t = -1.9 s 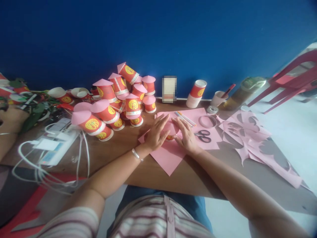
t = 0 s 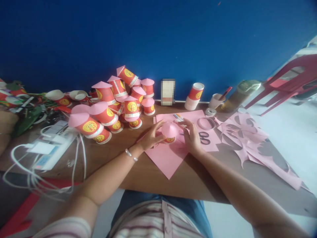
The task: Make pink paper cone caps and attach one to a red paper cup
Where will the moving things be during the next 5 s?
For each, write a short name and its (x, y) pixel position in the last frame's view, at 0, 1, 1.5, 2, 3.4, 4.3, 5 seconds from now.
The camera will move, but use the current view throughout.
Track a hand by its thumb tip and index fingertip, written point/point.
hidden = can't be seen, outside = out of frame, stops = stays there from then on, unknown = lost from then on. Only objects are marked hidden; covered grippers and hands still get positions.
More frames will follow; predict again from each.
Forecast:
left hand: (167, 136)/(166, 120) (171, 140)/(165, 127) (170, 144)/(165, 124) (163, 129)/(167, 118) (168, 133)/(166, 118) stops
right hand: (185, 128)/(183, 118) (179, 131)/(175, 123) (174, 136)/(174, 121) (172, 132)/(170, 120) (170, 135)/(178, 116) (165, 142)/(175, 121) (170, 134)/(175, 116)

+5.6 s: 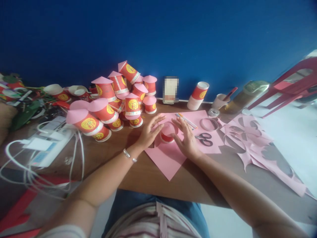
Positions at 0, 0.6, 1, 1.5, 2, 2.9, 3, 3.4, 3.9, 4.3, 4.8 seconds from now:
left hand: (164, 125)/(164, 115) (165, 128)/(166, 120) (163, 125)/(166, 120) (166, 129)/(166, 116) (167, 129)/(169, 118) (167, 130)/(166, 116) (168, 131)/(166, 117) (167, 131)/(166, 117) (168, 132)/(166, 118) (167, 131)/(165, 117) (161, 128)/(161, 117)
right hand: (171, 134)/(178, 117) (171, 134)/(177, 117) (172, 135)/(178, 117) (172, 134)/(177, 118) (171, 134)/(178, 117) (175, 134)/(183, 116) (174, 134)/(182, 116) (174, 132)/(182, 115) (176, 129)/(184, 113) (178, 129)/(183, 114) (178, 142)/(172, 128)

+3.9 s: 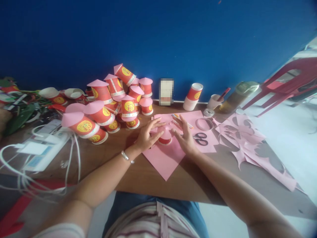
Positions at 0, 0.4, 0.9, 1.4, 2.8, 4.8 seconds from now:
red paper cup with pink cone cap: (165, 134) (165, 134) (166, 133) (165, 133) (165, 136) (121, 84)
left hand: (163, 133)/(162, 119) (163, 132)/(161, 118) (157, 129)/(158, 118) (170, 138)/(164, 116) (155, 148)/(151, 136) (129, 90)/(119, 87)
right hand: (172, 130)/(179, 114) (174, 129)/(178, 115) (174, 142)/(168, 128) (162, 144)/(164, 130) (162, 145)/(164, 131) (163, 146)/(159, 142)

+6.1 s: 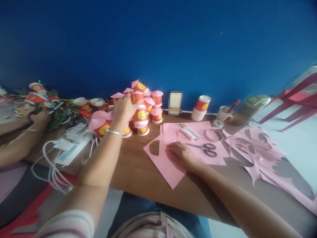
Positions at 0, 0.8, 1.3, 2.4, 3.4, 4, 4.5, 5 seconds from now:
pink paper sheet with cutouts: (169, 163) (169, 163) (169, 163) (169, 163) (173, 162) (172, 140) (178, 139) (215, 144)
black-handled scissors: (206, 149) (206, 149) (206, 149) (206, 149) (201, 148) (210, 143) (221, 139) (222, 139)
right hand: (170, 154)/(166, 149) (177, 147)/(178, 154) (171, 149)/(179, 158) (183, 143)/(183, 141) (209, 154)/(202, 147) (211, 145)/(208, 143) (216, 141)/(214, 138) unknown

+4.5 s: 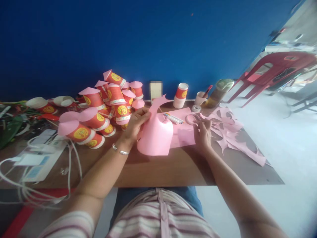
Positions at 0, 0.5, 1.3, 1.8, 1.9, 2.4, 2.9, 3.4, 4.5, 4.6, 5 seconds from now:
pink paper sheet with cutouts: (157, 134) (178, 134) (169, 137) (168, 138) (168, 138) (165, 137) stops
black-handled scissors: (197, 124) (197, 124) (199, 124) (187, 127) (185, 129) (192, 123) (184, 125) (155, 148) (182, 131) stops
thin tape ring: (191, 120) (191, 120) (191, 120) (191, 120) (191, 120) (191, 120) (184, 116) (154, 138) stops
left hand: (150, 113)/(149, 114) (172, 104)/(170, 104) (166, 125)/(172, 122) (162, 147)/(164, 134) (162, 147)/(165, 134) (162, 147)/(164, 135) (150, 129)/(153, 125) (145, 124)/(145, 123) (150, 130)/(151, 126) stops

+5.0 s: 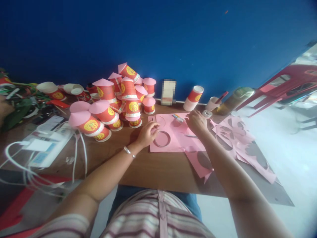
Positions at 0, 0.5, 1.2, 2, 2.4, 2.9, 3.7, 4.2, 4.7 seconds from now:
white marker pen: (183, 119) (188, 114) (186, 121) (192, 122) (190, 123) (189, 123) (169, 123) (166, 123) (166, 124)
yellow pen cap: hidden (180, 108) (155, 124) (173, 124) (173, 124) (173, 124) hidden hidden hidden
left hand: (158, 129)/(159, 127) (158, 129)/(159, 125) (157, 125)/(158, 124) (162, 133)/(163, 128) (162, 145)/(162, 133) (163, 146)/(162, 134) (164, 146)/(160, 140) stops
right hand: (186, 118)/(186, 119) (189, 117)/(188, 116) (188, 123)/(190, 124) (193, 119)/(193, 122) (192, 120)/(192, 122) (190, 121)/(190, 122) (169, 120)/(170, 122) (164, 119)/(167, 122) (166, 120)/(168, 124)

